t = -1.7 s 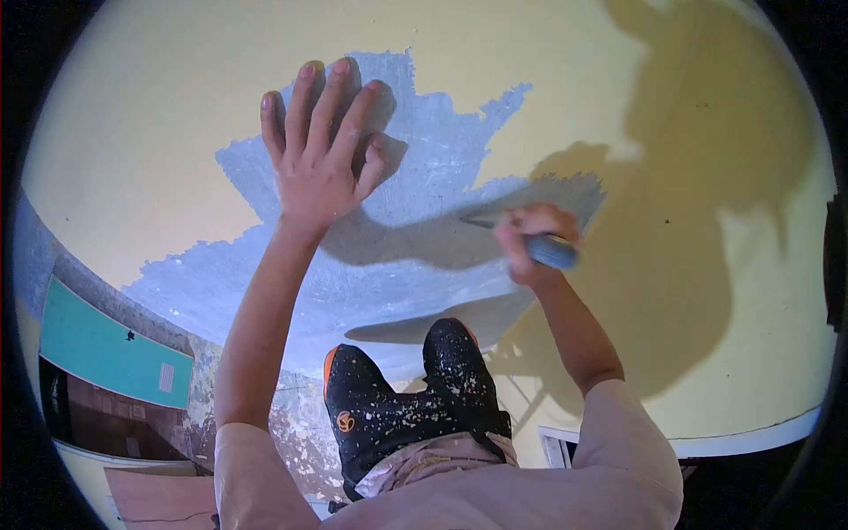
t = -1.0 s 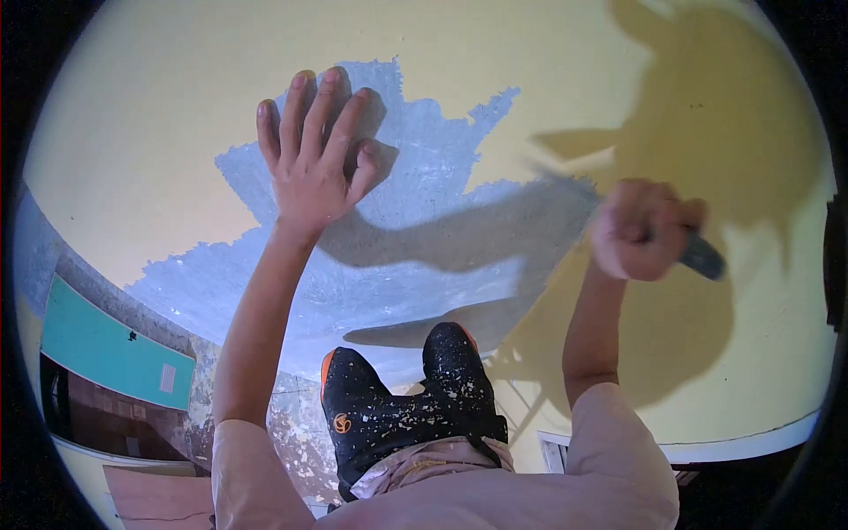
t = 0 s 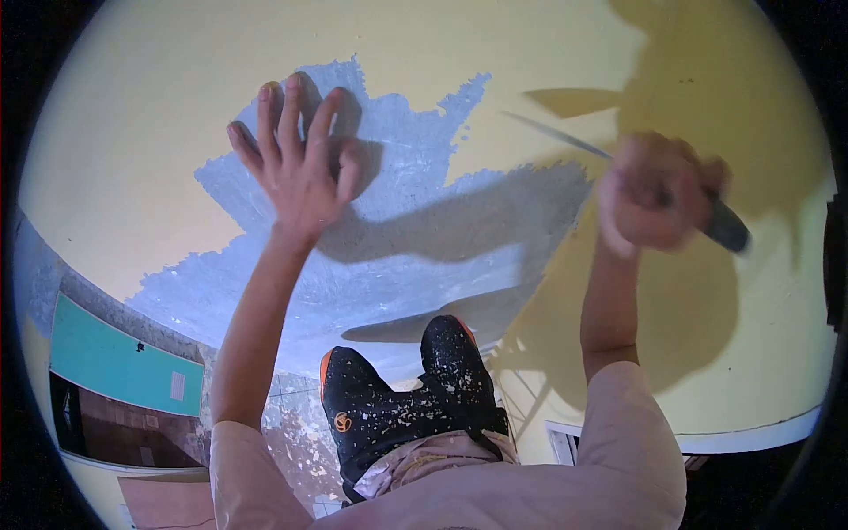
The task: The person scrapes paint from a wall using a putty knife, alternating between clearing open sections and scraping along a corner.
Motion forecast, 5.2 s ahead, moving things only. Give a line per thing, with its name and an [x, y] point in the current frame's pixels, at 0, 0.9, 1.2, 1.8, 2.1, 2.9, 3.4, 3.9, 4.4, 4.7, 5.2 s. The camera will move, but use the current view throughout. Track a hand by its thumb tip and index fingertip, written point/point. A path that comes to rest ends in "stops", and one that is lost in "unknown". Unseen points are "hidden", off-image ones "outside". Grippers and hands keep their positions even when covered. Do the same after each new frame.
putty knife with blue-gray and yellow handle: [636, 175] [530, 170] [517, 201] [527, 213] [493, 211] [636, 203] [600, 163] [643, 166] [542, 205] [538, 204] [588, 143]
left hand: [350, 140]/[344, 91] [412, 163]/[424, 116] unknown
right hand: [659, 163]/[665, 185] [509, 168]/[525, 192] [508, 192]/[521, 217] [543, 178]/[546, 197] [488, 196]/[508, 217] [606, 174]/[618, 187] [610, 127]/[630, 143] [654, 151]/[634, 157] [541, 182]/[544, 204] [522, 181]/[530, 194] [589, 109]/[604, 128]

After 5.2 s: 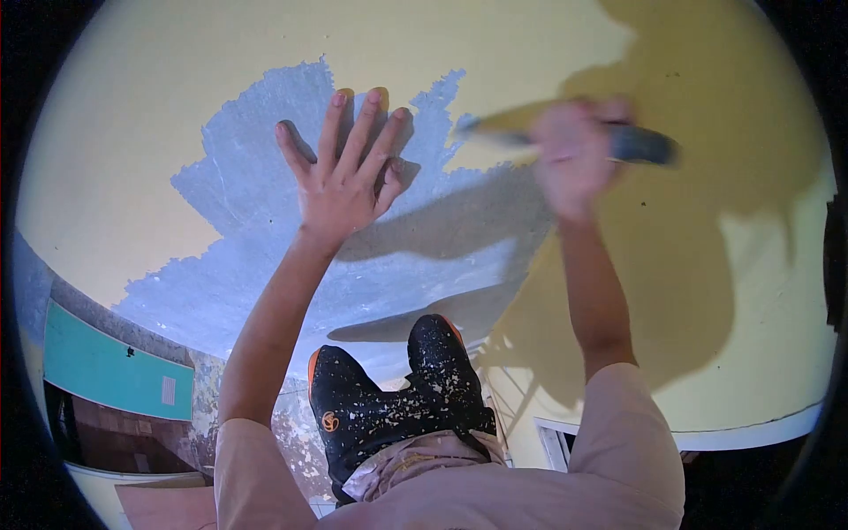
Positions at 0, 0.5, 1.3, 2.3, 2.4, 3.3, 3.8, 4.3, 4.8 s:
putty knife with blue-gray and yellow handle: [572, 139] [630, 149] [536, 122] [546, 156] [591, 145] [537, 32] outside outside outside
left hand: [392, 162]/[397, 113] [391, 161]/[398, 111] [390, 165]/[397, 115] [395, 163]/[403, 113] [390, 160]/[397, 110] [334, 154]/[308, 92] [325, 148]/[299, 90] [324, 150]/[291, 90] unknown
right hand: [574, 103]/[589, 123] [638, 117]/[659, 146] [547, 93]/[554, 121] [526, 133]/[544, 147] [582, 124]/[595, 134] outside/[555, 26] outside unknown

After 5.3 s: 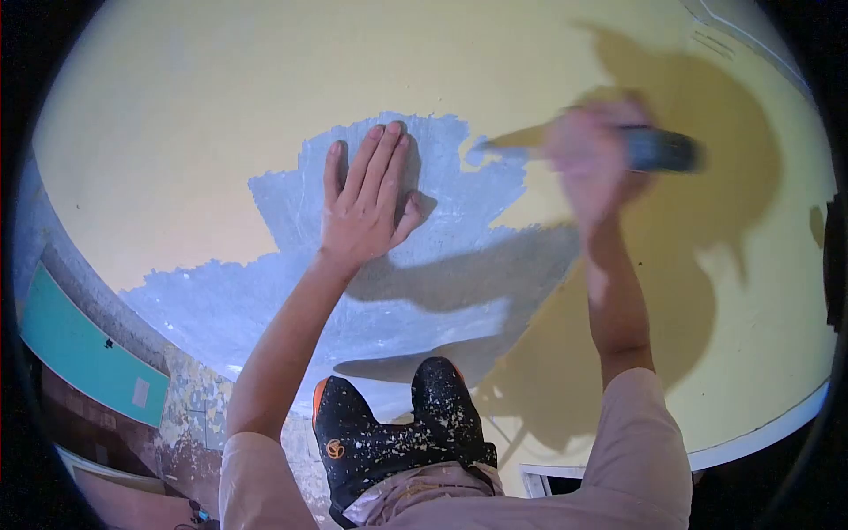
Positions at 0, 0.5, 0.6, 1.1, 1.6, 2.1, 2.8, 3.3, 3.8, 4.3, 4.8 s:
putty knife with blue-gray and yellow handle: [592, 150] [572, 136] [638, 133] [619, 142] [590, 139] [621, 149] [652, 146] [654, 140] [653, 145] [667, 161] [618, 160]
right hand: [562, 102]/[589, 134] [549, 101]/[564, 132] [651, 92]/[664, 120] [595, 92]/[609, 120] [574, 102]/[574, 135] [629, 111]/[622, 134] [636, 107]/[655, 138] [649, 100]/[655, 135] [661, 112]/[675, 143] [676, 127]/[688, 154] [606, 134]/[622, 146]

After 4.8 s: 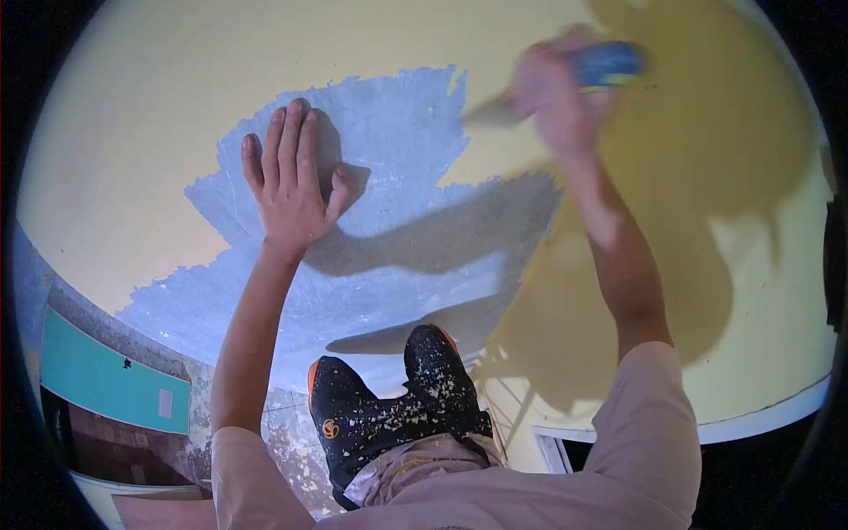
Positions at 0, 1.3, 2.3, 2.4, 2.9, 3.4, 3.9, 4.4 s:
putty knife with blue-gray and yellow handle: [554, 85] [572, 200] [483, 393] [477, 406] [408, 374] [465, 419] [483, 422] [485, 407]
right hand: [531, 56]/[556, 67] [517, 200]/[537, 194] [523, 359]/[501, 377] [509, 372]/[493, 389] [452, 338]/[432, 358] [489, 381]/[478, 399] [508, 384]/[498, 403] [506, 368]/[500, 386]

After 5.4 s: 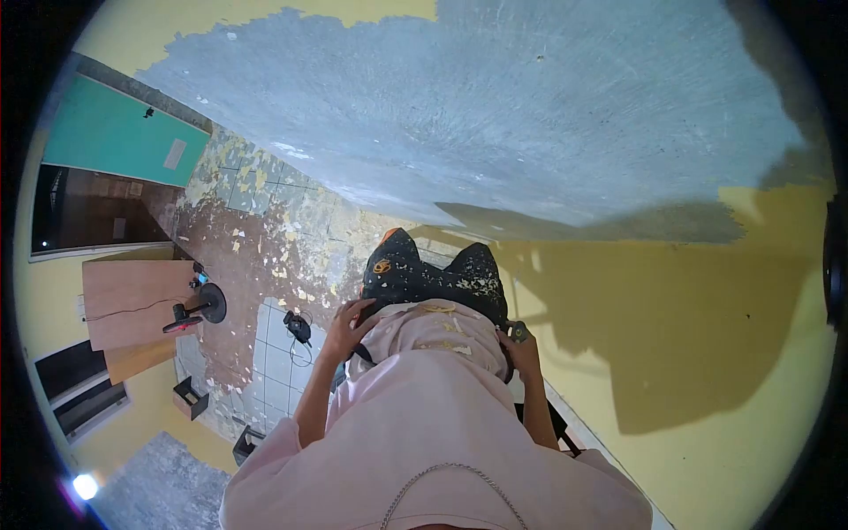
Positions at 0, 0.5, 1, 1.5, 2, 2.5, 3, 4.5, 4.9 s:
putty knife with blue-gray and yellow handle: [515, 334] [522, 345] [508, 316] [498, 343] [514, 314] [541, 345] [542, 355] [529, 246] [496, 147]
left hand: [374, 318]/[371, 302] [382, 323]/[372, 304] [379, 283]/[372, 289] [391, 271]/[393, 267] [376, 288]/[376, 275] [407, 248]/[393, 228] [414, 253]/[405, 236] [501, 176]/[525, 179] [439, 83]/[488, 105]
right hand: [500, 332]/[505, 326] [505, 347]/[514, 339] [493, 320]/[506, 309] [477, 352]/[487, 341] [498, 308]/[505, 309] [535, 324]/[538, 326] [539, 337]/[535, 342] [541, 310]/[546, 270] [534, 239]/[542, 215]

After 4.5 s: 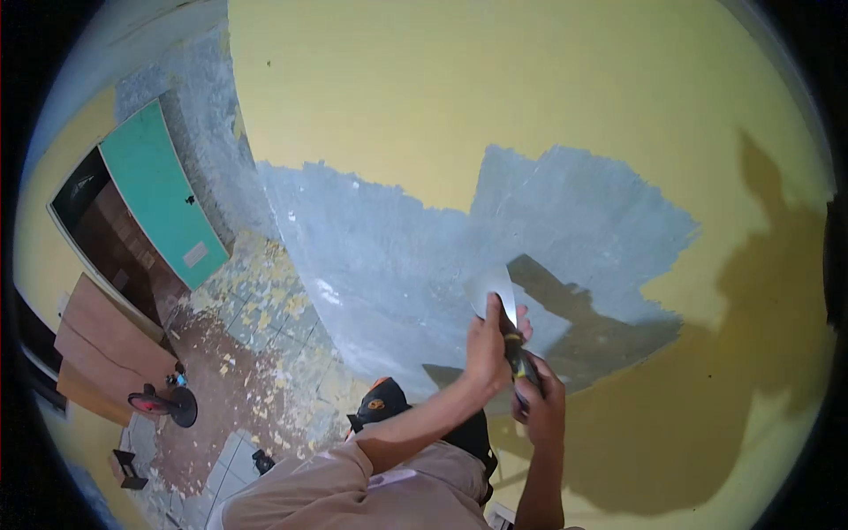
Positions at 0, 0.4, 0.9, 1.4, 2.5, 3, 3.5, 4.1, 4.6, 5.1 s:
putty knife with blue-gray and yellow handle: [510, 338] [492, 272] [496, 294] [482, 277] [466, 287] [445, 266] [461, 281] [455, 297] [477, 305] [534, 164]
left hand: [493, 296]/[506, 302] [468, 243]/[489, 256] [475, 255]/[494, 276] [460, 240]/[479, 254] [445, 246]/[467, 264] [420, 225]/[442, 248] [434, 240]/[455, 260] [430, 244]/[449, 253] [470, 258]/[499, 263] [429, 132]/[428, 88]
right hand: [521, 375]/[522, 355] [510, 306]/[514, 302] [505, 328]/[510, 324] [488, 309]/[494, 311] [476, 318]/[482, 318] [454, 288]/[460, 293] [464, 303]/[470, 304] [448, 366]/[466, 315] [452, 336]/[459, 316] [558, 132]/[567, 153]

